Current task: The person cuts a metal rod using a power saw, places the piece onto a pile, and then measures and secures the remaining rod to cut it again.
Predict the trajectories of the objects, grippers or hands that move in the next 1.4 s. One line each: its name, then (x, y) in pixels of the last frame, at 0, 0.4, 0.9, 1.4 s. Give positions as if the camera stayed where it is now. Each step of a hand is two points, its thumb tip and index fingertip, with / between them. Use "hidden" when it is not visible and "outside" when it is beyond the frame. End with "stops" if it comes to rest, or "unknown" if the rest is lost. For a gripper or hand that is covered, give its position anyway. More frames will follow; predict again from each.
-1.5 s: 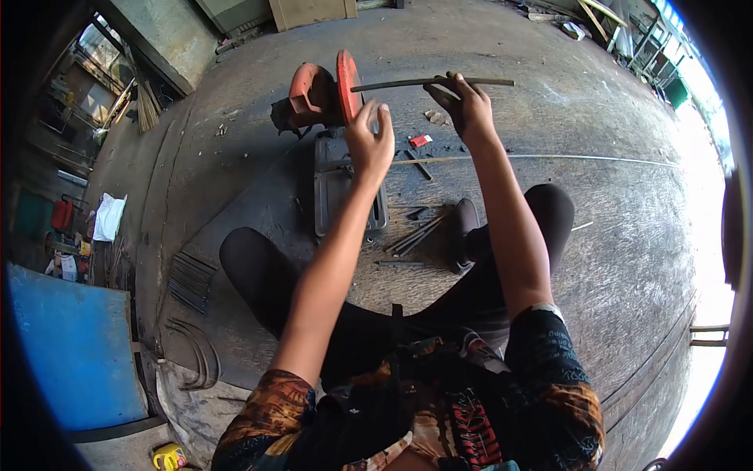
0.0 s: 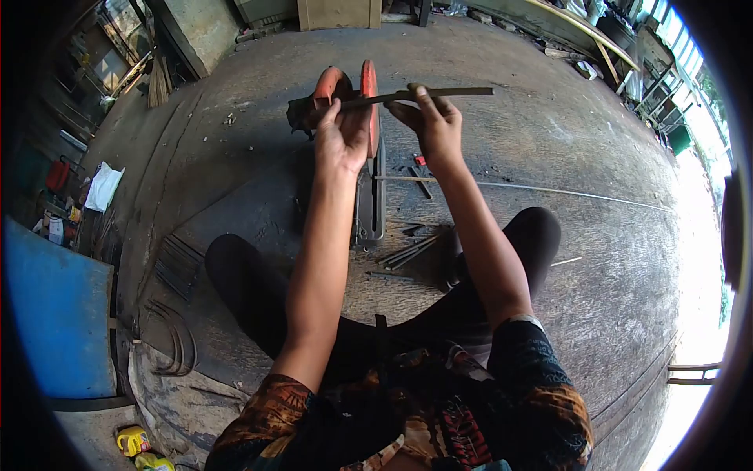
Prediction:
short metal rod piece: (404, 95) (330, 105) (282, 118) (217, 143)
left hand: (333, 99)/(348, 93) (273, 117)/(285, 111) (253, 115)/(256, 114) (200, 144)/(199, 141)
right hand: (421, 90)/(411, 89) (359, 94)/(343, 92) (308, 131)/(306, 133) (238, 151)/(236, 145)

